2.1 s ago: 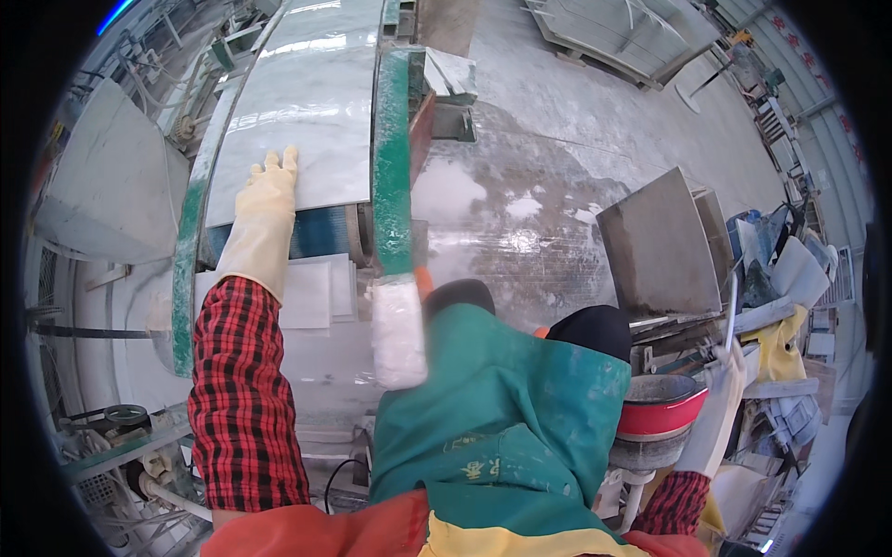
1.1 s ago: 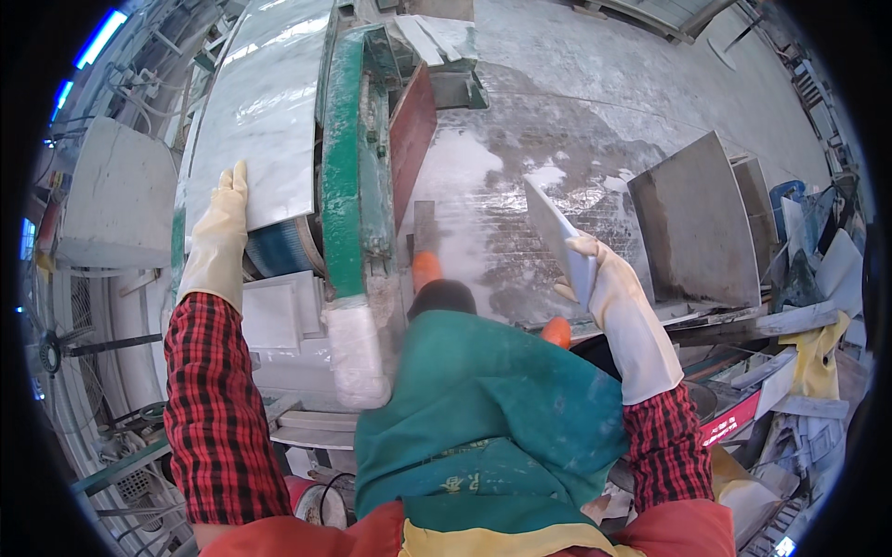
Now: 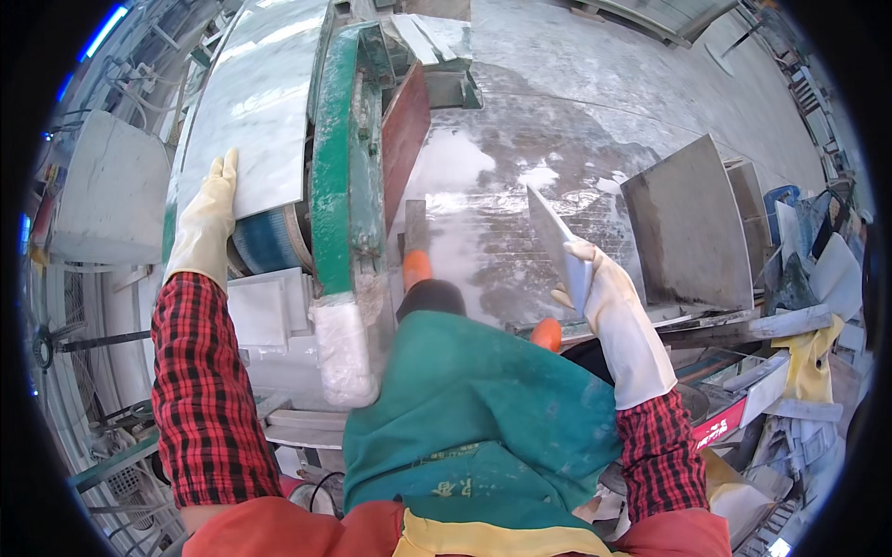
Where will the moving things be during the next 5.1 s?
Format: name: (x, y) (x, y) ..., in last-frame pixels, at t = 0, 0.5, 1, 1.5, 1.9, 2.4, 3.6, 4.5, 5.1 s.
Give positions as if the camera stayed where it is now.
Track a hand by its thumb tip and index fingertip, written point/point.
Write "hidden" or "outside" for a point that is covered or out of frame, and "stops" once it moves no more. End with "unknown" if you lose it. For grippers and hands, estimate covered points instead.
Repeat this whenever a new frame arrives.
white marble tile: (245, 194) (246, 187) (233, 180) stops
white marble tile: (559, 248) (560, 246) (570, 235) (571, 192) (453, 138) (233, 241) (248, 223) (244, 211) (249, 213)
left hand: (211, 212)/(231, 151) (218, 199)/(232, 152) (300, 197)/(278, 148) (567, 194)/(567, 208) (440, 135)/(445, 124) (220, 247)/(232, 239) (243, 220)/(258, 220) (244, 267)/(221, 239) (231, 231)/(233, 178)
right hand: (571, 248)/(568, 240) (575, 247)/(570, 240) (578, 235)/(579, 229) (573, 269)/(579, 224) (614, 252)/(630, 213) (729, 361)/(751, 361) (718, 385)/(738, 388) (729, 391)/(740, 396) (714, 384)/(729, 393)

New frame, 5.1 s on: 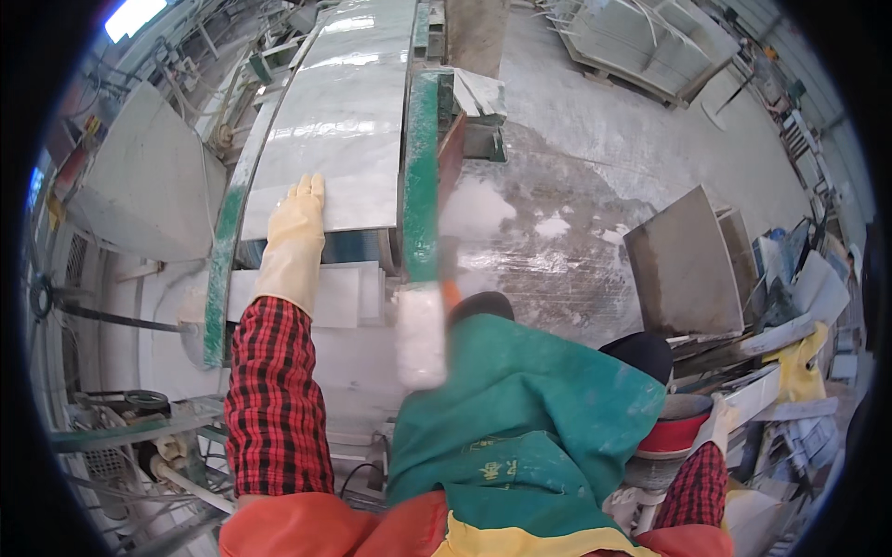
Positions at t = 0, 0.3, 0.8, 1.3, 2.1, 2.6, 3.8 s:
white marble tile: (323, 212) (329, 207) (324, 211) (300, 225) (311, 209) (313, 208) hidden
white marble tile: (750, 397) (758, 402) (691, 253) (572, 254) (583, 266) stops
left hand: (301, 225)/(313, 176) (302, 231)/(318, 176) (300, 225)/(318, 173) (287, 218)/(295, 177) (299, 212)/(307, 174) (300, 207)/(309, 173) unknown
right hand: (715, 395)/(728, 404) (743, 396)/(744, 397) (718, 270)/(700, 263) (591, 252)/(583, 260) (590, 263)/(583, 271) (588, 263)/(580, 268) (585, 264)/(579, 261)

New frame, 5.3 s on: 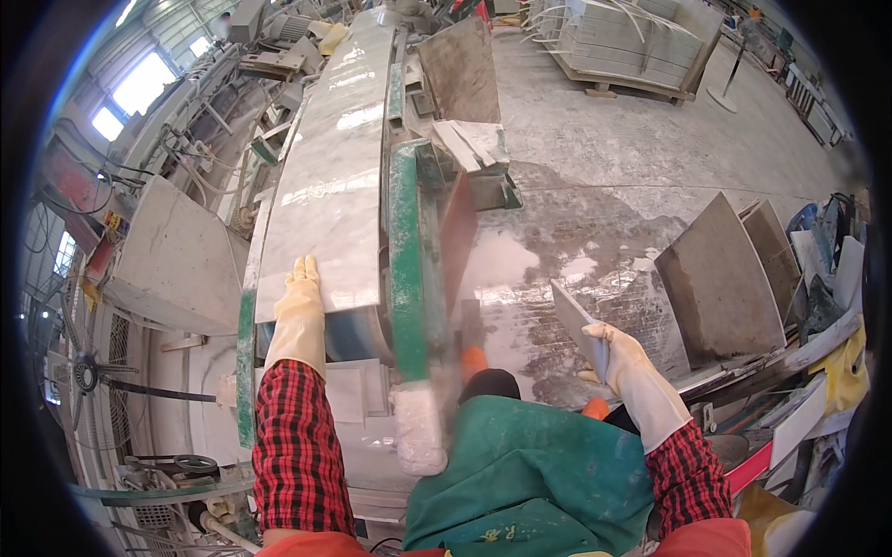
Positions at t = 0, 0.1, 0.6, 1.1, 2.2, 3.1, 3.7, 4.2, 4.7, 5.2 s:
white marble tile: (318, 292) (318, 293) (315, 287) (319, 270) stops
white marble tile: (581, 330) (580, 330) (588, 327) (604, 293) (300, 324) (324, 315) (321, 315) (328, 306) (321, 303) (317, 308)
white marble tile: (799, 423) (799, 423) (799, 423) (799, 423) (799, 423) (799, 423) (793, 419) (797, 377) (605, 308) (605, 325)
left hand: (305, 297)/(309, 258) (304, 296)/(309, 258) (307, 304)/(302, 267) (564, 298)/(554, 287) (298, 339)/(291, 335) (319, 325)/(320, 319) (336, 359)/(326, 355) (325, 316)/(332, 273) (313, 322)/(324, 274) (309, 319)/(317, 277)
right hand: (588, 331)/(587, 326) (587, 332)/(587, 326) (591, 329)/(592, 322) (614, 328)/(612, 299) (758, 427)/(780, 419) (753, 432)/(775, 429) (757, 427)/(772, 426) (803, 394)/(804, 381) (644, 306)/(626, 303) (617, 316)/(609, 318)

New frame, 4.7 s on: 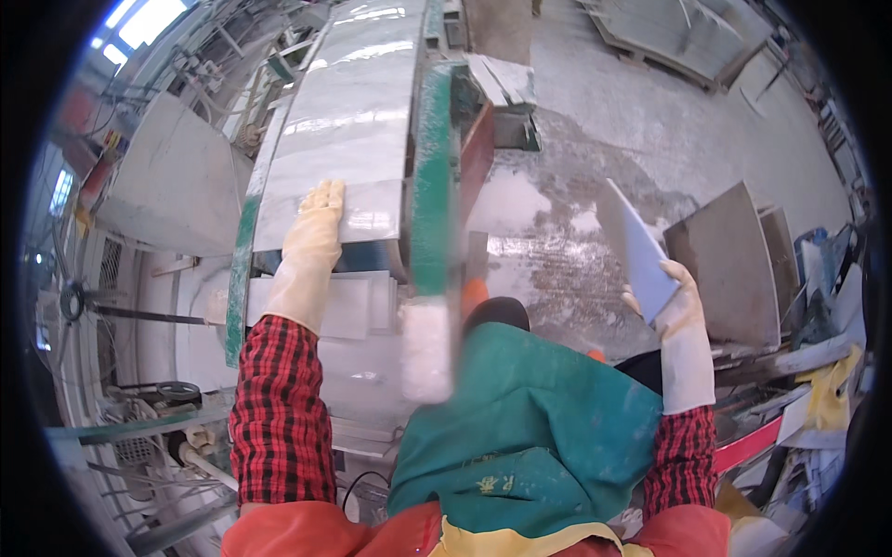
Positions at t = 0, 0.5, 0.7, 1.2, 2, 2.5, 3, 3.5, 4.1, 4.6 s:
white marble tile: (636, 251) (629, 268) (628, 272) (628, 276) (627, 276) (626, 276) (624, 278) stops
left hand: (318, 233)/(337, 183) (314, 229)/(328, 185) (312, 231)/(329, 186) (317, 225)/(332, 184) (300, 225)/(318, 181) (323, 221)/(325, 171) (324, 226)/(326, 169) (323, 223)/(326, 166) (323, 224)/(325, 164) (324, 232)/(324, 163)
right hand: (668, 259)/(647, 255) (641, 264)/(628, 267) (642, 266)/(629, 270) (643, 269)/(629, 273) (637, 266)/(628, 273) (637, 267)/(626, 275) stops

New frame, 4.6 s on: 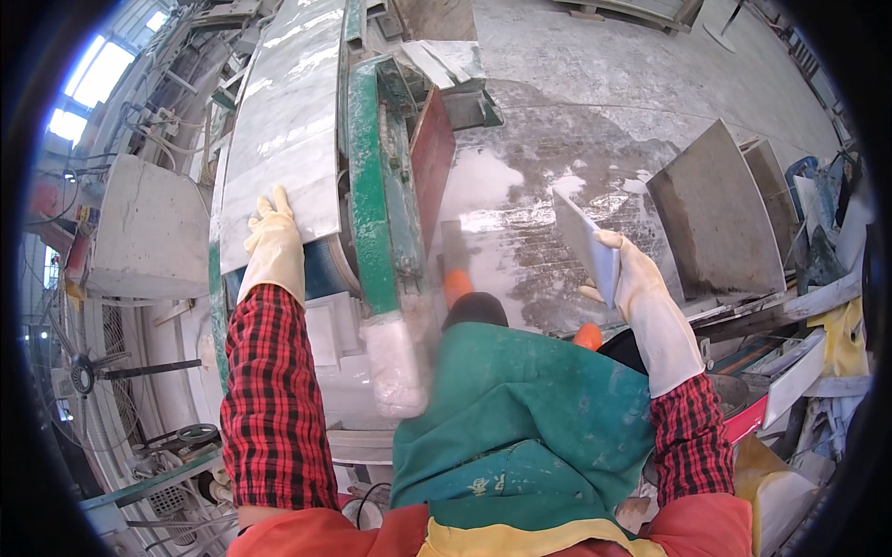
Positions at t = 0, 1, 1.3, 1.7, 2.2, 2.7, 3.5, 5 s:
white marble tile: (585, 246) (596, 250) (594, 250) (592, 242) (592, 201) (364, 221) (291, 329) (294, 327)
white marble tile: (794, 383) (794, 383) (794, 383) (794, 383) (794, 383) (794, 383) (794, 383) (786, 272)
right hand: (600, 235)/(596, 244) (611, 243)/(606, 251) (608, 244)/(603, 251) (603, 238)/(600, 234) (604, 287)/(607, 226) (740, 294)/(763, 269) (752, 370)/(776, 378) (779, 297)/(784, 268)

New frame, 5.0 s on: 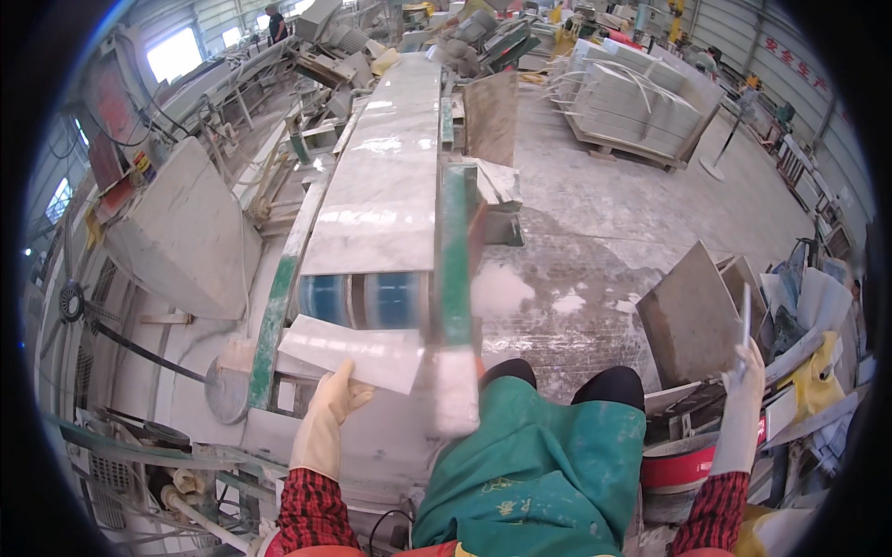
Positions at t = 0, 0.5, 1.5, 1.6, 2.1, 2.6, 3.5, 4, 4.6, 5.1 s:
white marble tile: (744, 329) (609, 299) (621, 330) (620, 330) (619, 330) (617, 329) (497, 271) (362, 289) (361, 277) (362, 276)
left hand: (350, 362)/(359, 366) (352, 368)/(355, 397) (398, 330)/(386, 312) (395, 333)/(384, 314) (396, 332)/(384, 313) (397, 332)/(384, 311) (498, 285)/(498, 274) (359, 295)/(349, 290) (355, 286)/(355, 283) (359, 280)/(367, 294)
right hand: (741, 347)/(744, 331) (624, 313)/(615, 296) (622, 327)/(620, 325) (622, 327)/(620, 325) (620, 327)/(617, 326) (619, 326)/(616, 325) (553, 335)/(527, 288) (602, 314)/(603, 279) (635, 340)/(639, 320) (633, 339)/(634, 322)

